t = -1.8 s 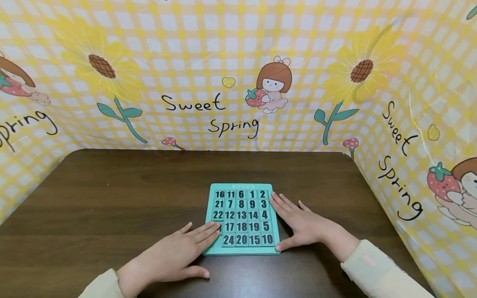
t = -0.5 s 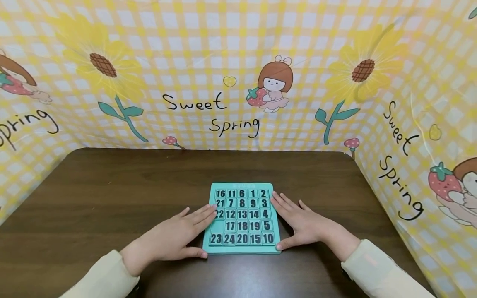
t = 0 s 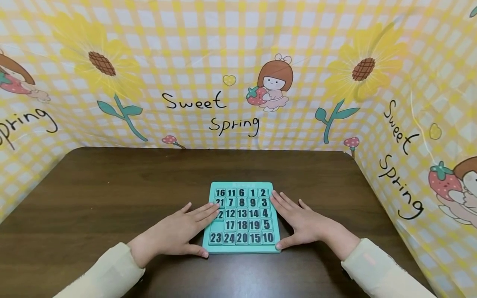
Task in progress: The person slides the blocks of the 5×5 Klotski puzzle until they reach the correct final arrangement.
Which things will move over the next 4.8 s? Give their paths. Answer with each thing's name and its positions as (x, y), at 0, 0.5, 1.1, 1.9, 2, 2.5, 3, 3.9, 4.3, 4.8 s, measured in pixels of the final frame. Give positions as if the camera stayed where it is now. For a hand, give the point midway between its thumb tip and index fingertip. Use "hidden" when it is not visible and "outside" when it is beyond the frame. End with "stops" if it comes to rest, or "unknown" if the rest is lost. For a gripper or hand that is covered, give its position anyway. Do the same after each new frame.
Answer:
number 22 tile: (218, 214) (217, 225) stops
number 21 tile: (220, 202) (220, 202) (220, 204) (219, 209) (218, 211) stops
number 16 tile: (221, 193) (221, 193) (221, 193) (221, 193) (221, 193) (221, 193) (221, 194) (220, 204) stops
left hand: (208, 231) (207, 238) (206, 227) (209, 229) (209, 230) (207, 228) (211, 212) (211, 221) (219, 214) unknown

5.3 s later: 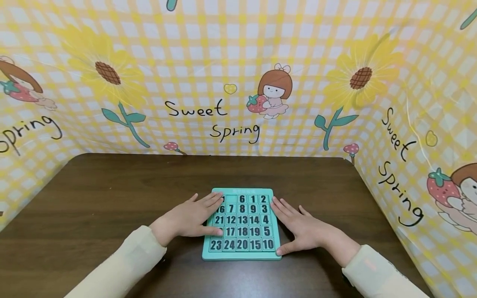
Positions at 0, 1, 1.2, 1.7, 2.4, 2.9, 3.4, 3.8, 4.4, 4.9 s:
number 6 tile: (242, 199) (240, 199) (238, 199) (232, 199) stops
number 2 tile: (263, 199) (263, 199) (263, 199) (263, 199) (263, 199) (263, 199) (263, 199) (260, 199) (256, 199) (252, 199)
left hand: (218, 214) (238, 216) unknown

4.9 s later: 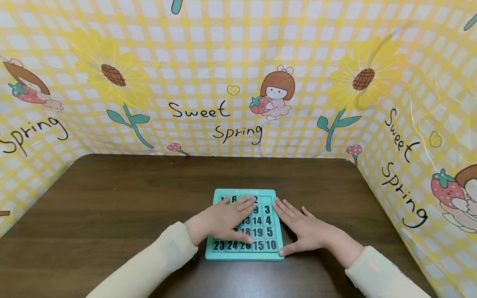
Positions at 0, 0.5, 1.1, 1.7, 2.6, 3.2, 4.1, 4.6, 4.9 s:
number 3 tile: (268, 209) (267, 209) (266, 205) (266, 200) stops
number 4 tile: (268, 220) (268, 220) (268, 220) (268, 221) (267, 210) stops
number 5 tile: (270, 232) (270, 232) (270, 232) (270, 232) (270, 232) (269, 232) (268, 225) (268, 220) (268, 220)
left hand: (248, 220) (255, 227) unknown

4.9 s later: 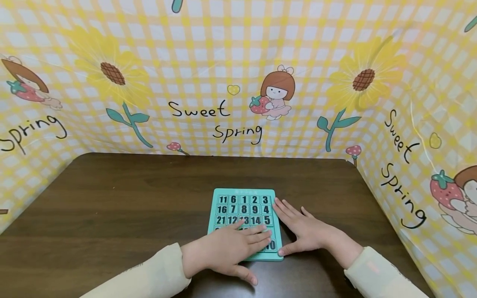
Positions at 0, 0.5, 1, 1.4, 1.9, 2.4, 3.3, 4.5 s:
number 10 tile: (270, 245) (269, 239) (269, 232) stops
number 15 tile: (257, 246) (257, 246) (257, 246) (257, 246) (262, 245) (270, 245) stops
number 20 tile: hidden hidden hidden hidden hidden hidden (246, 245) (257, 246)
left hand: (258, 256) (256, 255) (253, 251) (247, 266) (252, 267) (257, 264) (233, 263) (222, 262)

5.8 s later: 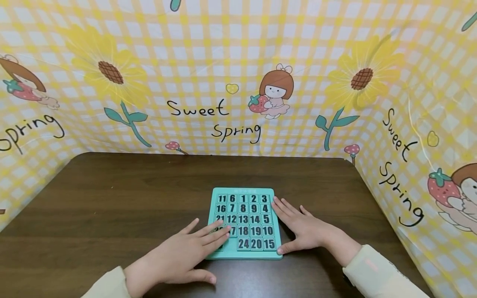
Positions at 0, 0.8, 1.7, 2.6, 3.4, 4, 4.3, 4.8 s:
number 22 tile: (218, 230) (218, 230) (218, 231) (218, 244) stops
number 21 tile: (220, 219) (220, 219) (220, 219) (220, 219) (219, 226) (218, 231) stops
left hand: (217, 254) (198, 260) (212, 249) (207, 257) unknown

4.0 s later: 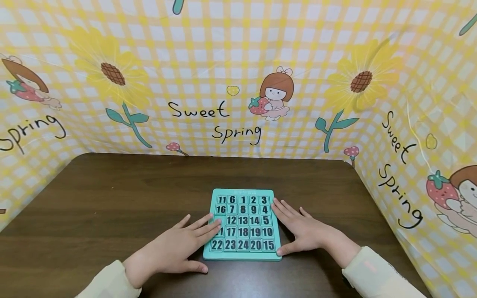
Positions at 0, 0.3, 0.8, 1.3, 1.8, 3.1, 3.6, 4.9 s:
number 16 tile: (221, 210) (221, 209) (221, 210) (220, 218) stops
left hand: (209, 244) (210, 234) (210, 232) (210, 236) (212, 219) (221, 222) (224, 213) unknown

